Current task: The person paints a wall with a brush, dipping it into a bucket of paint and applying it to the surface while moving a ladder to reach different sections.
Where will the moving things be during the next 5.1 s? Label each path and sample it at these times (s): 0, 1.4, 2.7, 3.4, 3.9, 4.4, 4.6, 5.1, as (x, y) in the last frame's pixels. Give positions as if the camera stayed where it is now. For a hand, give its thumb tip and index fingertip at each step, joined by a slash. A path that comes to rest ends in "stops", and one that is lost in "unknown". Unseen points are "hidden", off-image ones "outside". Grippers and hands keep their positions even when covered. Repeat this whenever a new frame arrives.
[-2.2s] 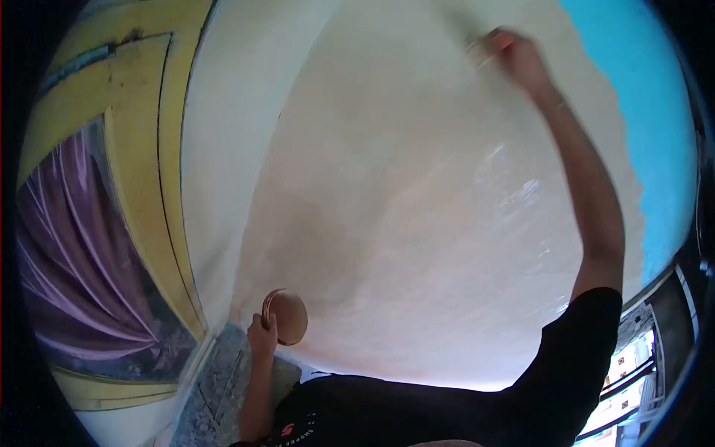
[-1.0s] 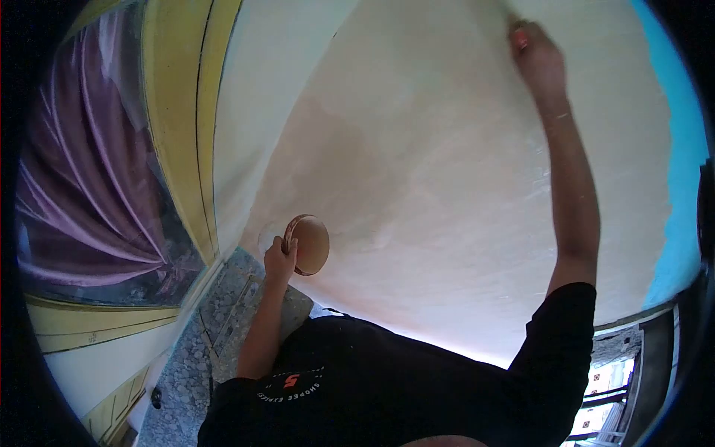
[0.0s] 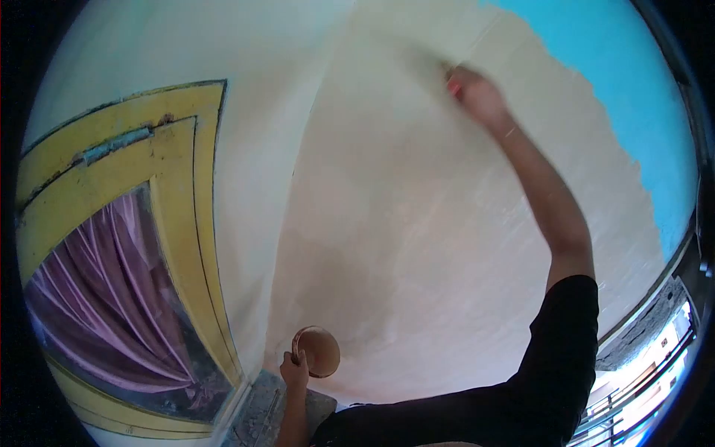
paintbrush with red-tipped handle: (450, 78) (443, 149) (464, 39) outside (392, 142) (438, 32) (362, 174) (373, 144)
right hand: (452, 85)/(451, 80) (449, 155)/(445, 149) (465, 51)/(462, 48) outside (385, 140)/(395, 146) (435, 35)/(438, 31) (365, 197)/(361, 195) (376, 153)/(371, 147)

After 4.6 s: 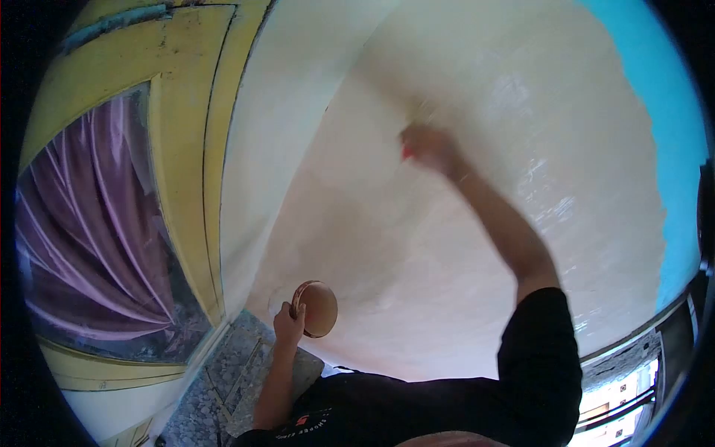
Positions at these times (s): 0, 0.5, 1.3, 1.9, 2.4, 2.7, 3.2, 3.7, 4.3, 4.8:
small white paint bucket: (309, 308) (310, 311) (310, 312) (312, 313) (316, 312) (322, 310) (354, 296) (362, 303) (345, 315) (344, 317)
paintbrush with red-tipped handle: (414, 127) (437, 98) (424, 126) (401, 157) (375, 224) (383, 294) (392, 313) (356, 308) (364, 340) (366, 338)
left hand: (304, 307)/(293, 314) (303, 308)/(291, 316) (304, 308)/(292, 316) (305, 309)/(293, 317) (305, 306)/(292, 315) (306, 305)/(293, 316) (341, 295)/(326, 302) (347, 307)/(333, 313) (328, 312)/(314, 324) (330, 315)/(315, 326)
right hand: (411, 154)/(408, 150) (439, 109)/(435, 101) (417, 138)/(418, 132) (399, 159)/(401, 159) (373, 239)/(372, 231) (382, 295)/(384, 293) (396, 314)/(394, 308) (357, 310)/(357, 308) (369, 343)/(367, 336) (367, 341)/(366, 336)

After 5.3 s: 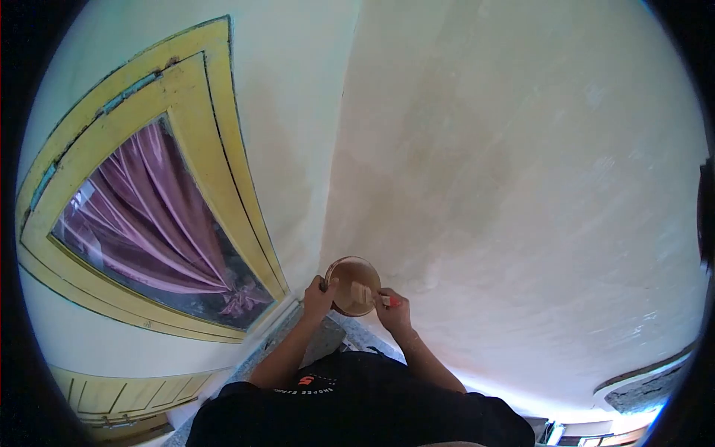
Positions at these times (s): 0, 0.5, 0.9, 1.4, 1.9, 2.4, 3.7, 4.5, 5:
small white paint bucket: (352, 286) (342, 270) (342, 264) (358, 226) (368, 209) (374, 192) (340, 225) (333, 283) (332, 285)
paintbrush with red-tipped handle: (373, 296) (371, 281) (375, 253) (395, 215) (413, 196) (421, 181) (383, 175) (384, 183) outside
left hand: (336, 281)/(325, 291) (325, 264)/(315, 275) (325, 257)/(315, 269) (342, 210)/(333, 224) (354, 186)/(345, 199) (355, 160)/(348, 171) (322, 213)/(315, 226) (320, 281)/(311, 288) (320, 284)/(312, 290)
right hand: (375, 295)/(378, 293) (373, 277)/(375, 281) (382, 247)/(381, 254) (408, 207)/(405, 214) (426, 187)/(422, 193) (438, 172)/(433, 180) (379, 188)/(381, 185) (383, 184)/(389, 183) outside

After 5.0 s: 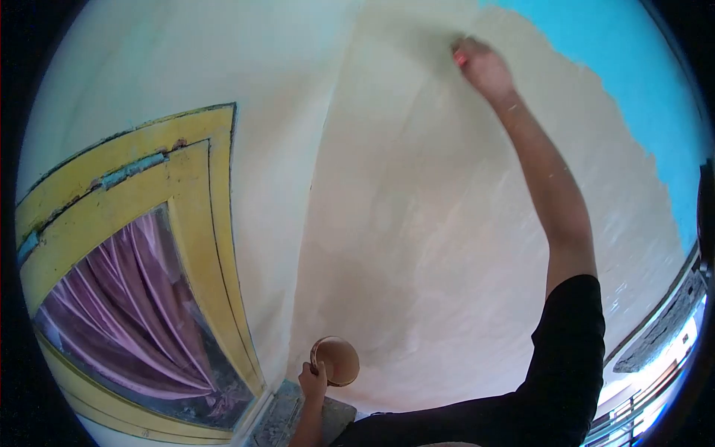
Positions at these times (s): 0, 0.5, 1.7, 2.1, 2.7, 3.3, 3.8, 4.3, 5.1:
paintbrush with red-tipped handle: (458, 50) (410, 160) (446, 21) (378, 111) (348, 236) (446, 7) (385, 96) (410, 39) (391, 96)
right hand: (458, 58)/(459, 53) (409, 166)/(409, 167) (441, 21)/(445, 21) (378, 114)/(379, 114) (347, 239)/(358, 234) (446, 8)/(447, 4) (380, 90)/(384, 93) (410, 41)/(410, 39) (392, 95)/(386, 90)

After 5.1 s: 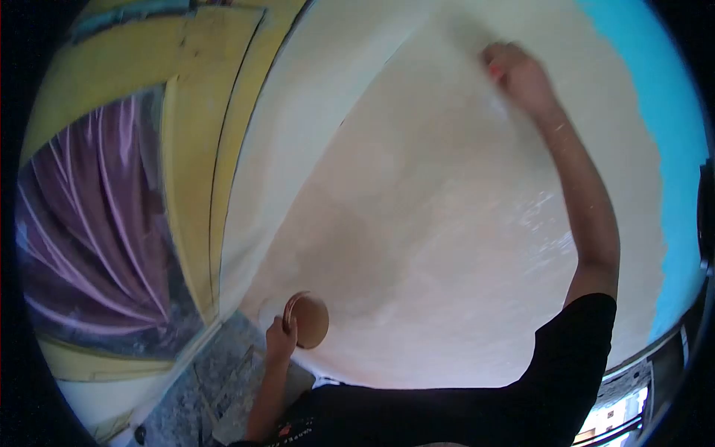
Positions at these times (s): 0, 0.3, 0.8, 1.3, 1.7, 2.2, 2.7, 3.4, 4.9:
small white paint bucket: (301, 320) (303, 319) (305, 319) (309, 320) (308, 321) (307, 322) (302, 320) (302, 321) (351, 347)
paintbrush with red-tipped handle: (492, 67) (411, 155) (436, 134) (372, 220) (530, 103) (404, 184) outside (508, 39) (407, 354)
left hand: (294, 320)/(285, 326) (298, 320)/(289, 326) (297, 320)/(288, 327) (298, 321)/(288, 327) (298, 322)/(289, 327) (298, 324)/(288, 328) (298, 323)/(287, 328) (296, 321)/(286, 327) (340, 335)/(326, 340)
right hand: (493, 67)/(489, 59) (396, 173)/(390, 168) (439, 145)/(434, 140) (366, 233)/(366, 233) (531, 107)/(530, 101) (402, 184)/(412, 187) outside (506, 39)/(508, 42) (418, 354)/(412, 354)

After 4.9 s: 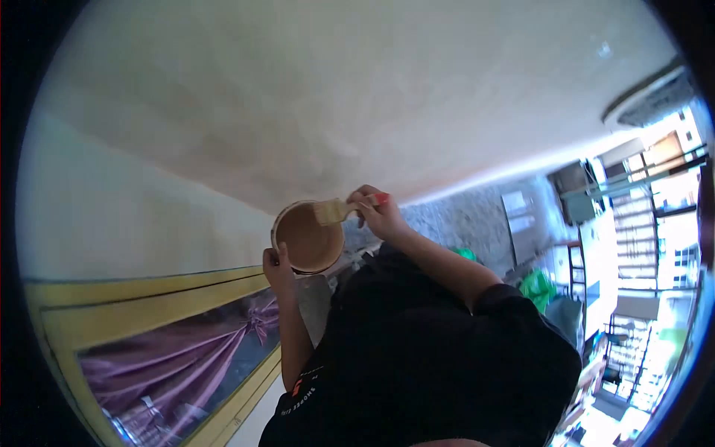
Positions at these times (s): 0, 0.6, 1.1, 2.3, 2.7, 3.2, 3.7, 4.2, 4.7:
small white paint bucket: (308, 237) (311, 224) (312, 225) (299, 239) (296, 243) (278, 251) (260, 247) (259, 242) (207, 225)
paintbrush with red-tipped handle: (346, 208) (335, 221) (311, 231) (320, 234) (321, 238) (310, 241) (298, 237) (273, 216) (184, 178)
left hand: (283, 243)/(282, 255) (297, 234)/(290, 247) (295, 240)/(291, 250) (275, 252)/(280, 264) (272, 255)/(277, 267) (259, 266)/(268, 278) (243, 261)/(250, 274) (234, 256)/(246, 263) (175, 234)/(188, 243)
right hand: (358, 198)/(355, 201) (335, 224)/(336, 216) (311, 235)/(314, 229) (319, 235)/(322, 230) (320, 228)/(319, 225) (318, 226)/(319, 231) (307, 221)/(305, 226) (289, 196)/(285, 205) (201, 151)/(198, 163)

